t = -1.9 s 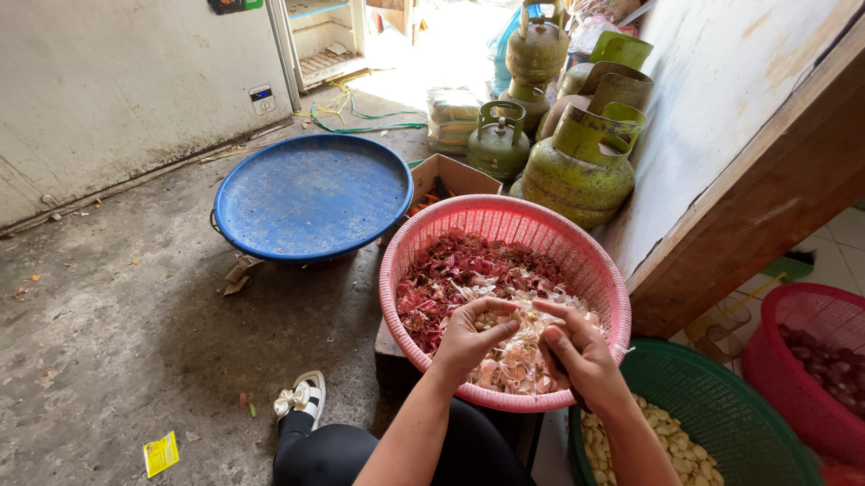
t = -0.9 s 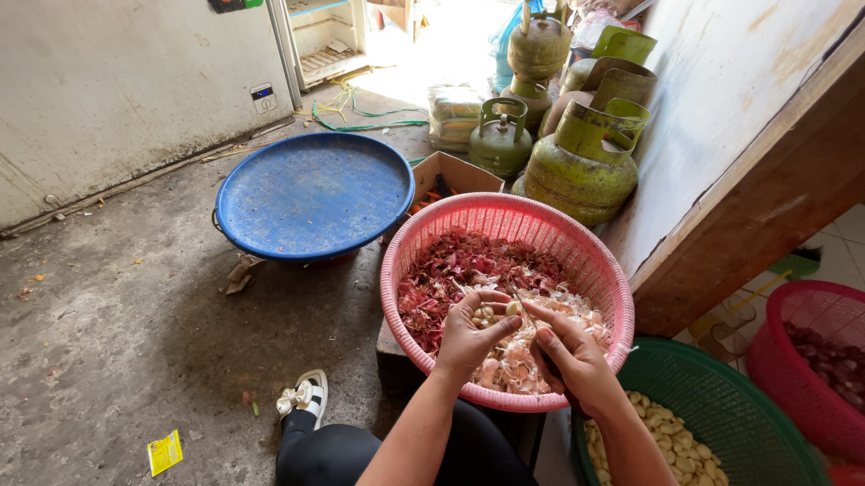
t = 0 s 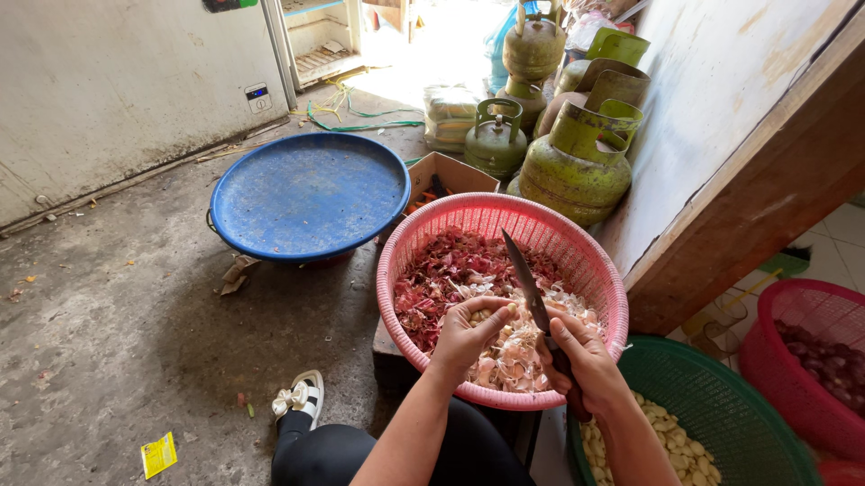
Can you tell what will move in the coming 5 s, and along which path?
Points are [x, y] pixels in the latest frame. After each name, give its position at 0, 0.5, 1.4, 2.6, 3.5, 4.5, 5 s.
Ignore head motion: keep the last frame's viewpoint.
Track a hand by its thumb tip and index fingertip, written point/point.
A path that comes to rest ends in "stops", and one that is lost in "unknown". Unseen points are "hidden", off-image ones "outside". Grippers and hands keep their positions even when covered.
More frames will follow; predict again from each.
kitchen knife with dark handle: [535, 305] [558, 296] [680, 347] [556, 298] [504, 305] [554, 299] [515, 320]
handful of garlic cloves: [480, 319] [487, 324] [498, 334] [488, 326] [481, 324] stops
garlic clove: [512, 309] [557, 329] [639, 366] hidden hidden hidden hidden
right hand: [558, 322]/[534, 305] [558, 329]/[556, 325] [648, 365]/[659, 350] [528, 323]/[528, 313] [520, 334]/[518, 312] [563, 315]/[548, 305] [530, 339]/[516, 309]

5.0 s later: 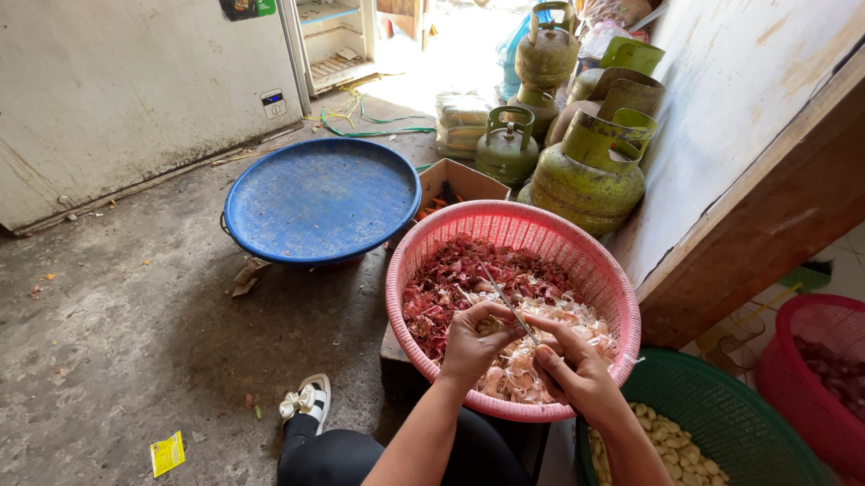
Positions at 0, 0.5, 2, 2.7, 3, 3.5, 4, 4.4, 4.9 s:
kitchen knife with dark handle: [524, 328] [536, 318] [587, 313] [688, 378] [602, 316] [573, 314] [566, 296] [594, 295] [588, 298]
handful of garlic cloves: [488, 327] [487, 329] [478, 336] [608, 376] [549, 347] [526, 339] [504, 332] [501, 329] [498, 326]
garlic clove: hidden hidden hidden hidden [578, 340] [546, 322] [534, 316] [560, 316] [555, 311]
left hand: [521, 329]/[516, 322] [517, 326]/[516, 311] [507, 331]/[504, 324] [611, 365]/[622, 347] [579, 344]/[581, 330] [526, 331]/[541, 311] [532, 324]/[525, 324] [541, 334]/[533, 335] [522, 313]/[527, 320]
right hand: [539, 348]/[526, 317] [556, 341]/[536, 323] [580, 350]/[595, 351] [667, 409]/[666, 378] [587, 360]/[590, 341] [553, 324]/[548, 321] [544, 325]/[542, 324] [569, 319]/[564, 317] [566, 313]/[569, 330]

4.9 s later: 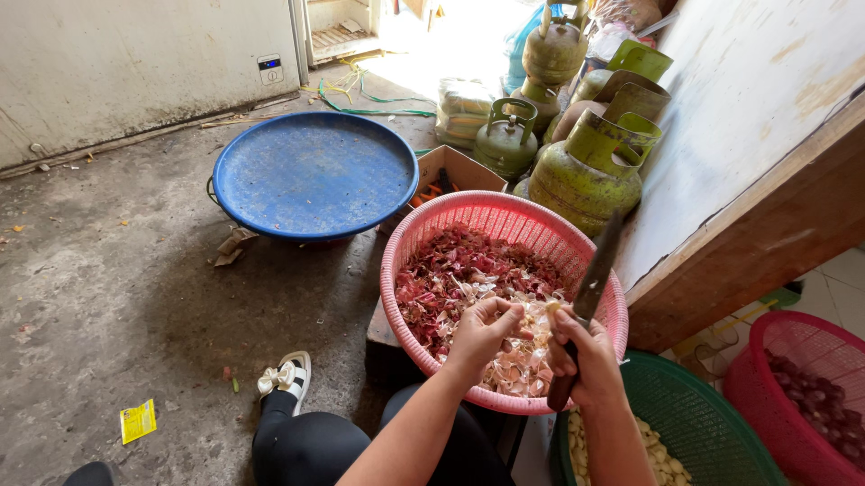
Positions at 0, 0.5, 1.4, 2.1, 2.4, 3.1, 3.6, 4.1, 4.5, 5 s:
kitchen knife with dark handle: [587, 300] [551, 299] [518, 307] [544, 313] [541, 322] [556, 334] [543, 328] [553, 314] [562, 311] [571, 310]
garlic clove: [553, 309] [523, 305] hidden [528, 320] [530, 322] [526, 315] [525, 313] [527, 317] [529, 319] [535, 336]
left hand: [518, 308]/[521, 316] [526, 313]/[519, 306] [522, 317]/[524, 317] [521, 314]/[520, 317] [528, 325]/[522, 322] [517, 314]/[524, 311] [519, 317]/[522, 311] [519, 319]/[527, 314] [520, 319]/[528, 314] [528, 336]/[530, 332]
right hand: [563, 312]/[565, 329] [548, 314]/[537, 327] [538, 337]/[532, 314] [565, 337]/[544, 326] [560, 344]/[546, 328] [562, 339]/[556, 308] [552, 338]/[539, 312] [569, 331]/[546, 311] [577, 328]/[558, 307] [564, 349]/[567, 346]

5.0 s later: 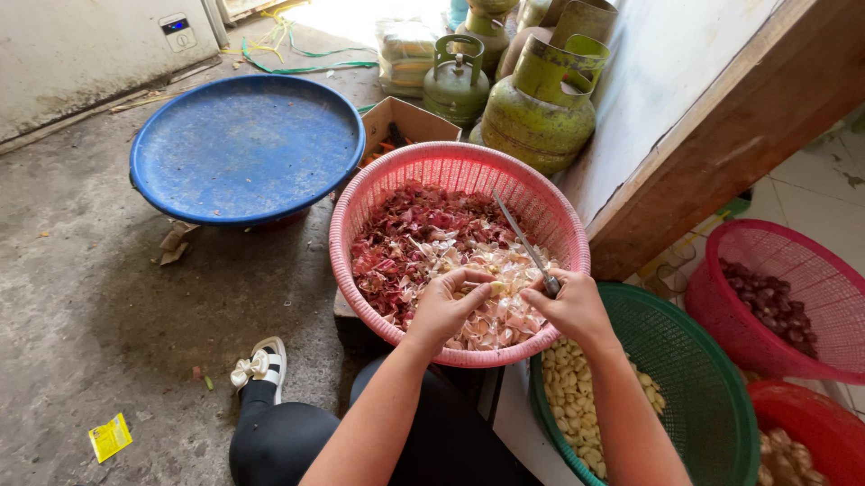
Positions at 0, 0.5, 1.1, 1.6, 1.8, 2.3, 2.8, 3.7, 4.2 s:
kitchen knife with dark handle: [531, 254] [557, 266] [598, 320] [502, 284] [509, 288] [494, 280] [514, 283] [533, 275] [538, 283]
garlic clove: [497, 286] [527, 305] hidden hidden hidden hidden hidden hidden hidden
left hand: [490, 287]/[492, 283] [509, 300]/[518, 300] [504, 298]/[501, 280] [495, 283]/[493, 276] [494, 285]/[497, 275] [494, 290]/[491, 285] [495, 293]/[497, 288] [496, 287]/[493, 276] [484, 276]/[486, 272]
right hand: [528, 293]/[531, 290] [530, 308]/[531, 306] [576, 325]/[577, 296] [521, 314]/[504, 284] [522, 311]/[506, 280] [512, 313]/[505, 281] [530, 299]/[517, 297] [544, 292]/[528, 273] [517, 291]/[522, 263]

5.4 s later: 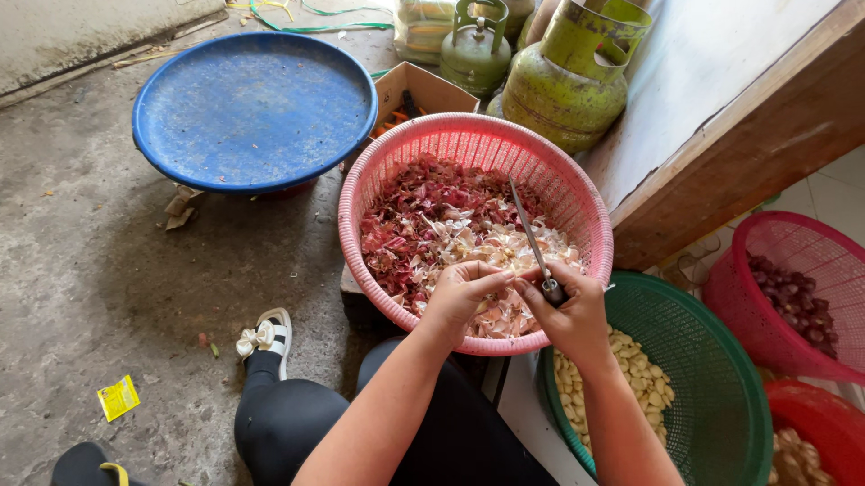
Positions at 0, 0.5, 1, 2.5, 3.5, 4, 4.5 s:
kitchen knife with dark handle: [535, 248] [584, 299] [622, 315] [544, 242] [530, 260] [506, 273] [510, 258]
garlic clove: [515, 275] [547, 287] hidden hidden hidden hidden hidden
left hand: [507, 276]/[505, 279] [509, 294]/[527, 286] [521, 289]/[521, 270] [511, 276]/[520, 257] [514, 270]/[507, 264] [505, 271]/[505, 268] [510, 269]/[512, 268]
right hand: [518, 285]/[523, 277] [550, 291]/[552, 289] [592, 317]/[600, 282] [517, 287]/[520, 263] [536, 277]/[525, 246] [530, 302]/[523, 254] [526, 288]/[522, 274]

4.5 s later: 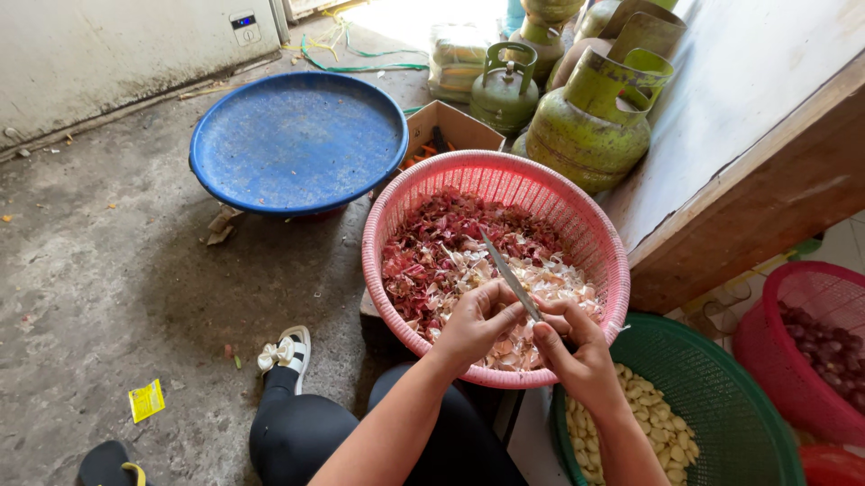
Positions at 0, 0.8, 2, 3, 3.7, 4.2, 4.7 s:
kitchen knife with dark handle: [523, 297] [578, 296] [538, 293] [596, 317] [662, 327] [557, 266] [592, 254]
garlic clove: hidden hidden hidden hidden hidden [523, 289] [545, 274]
left hand: [523, 307]/[525, 307] [524, 311]/[532, 289] [518, 299]/[526, 293] [558, 344]/[556, 343] [568, 325]/[571, 303] [530, 294]/[527, 278] [498, 282]/[506, 273]
right hand: [538, 328]/[535, 313] [587, 309]/[574, 293] [559, 320]/[539, 294] [572, 350]/[576, 343] [638, 372]/[648, 340] [530, 297]/[529, 288] [551, 281]/[546, 270]

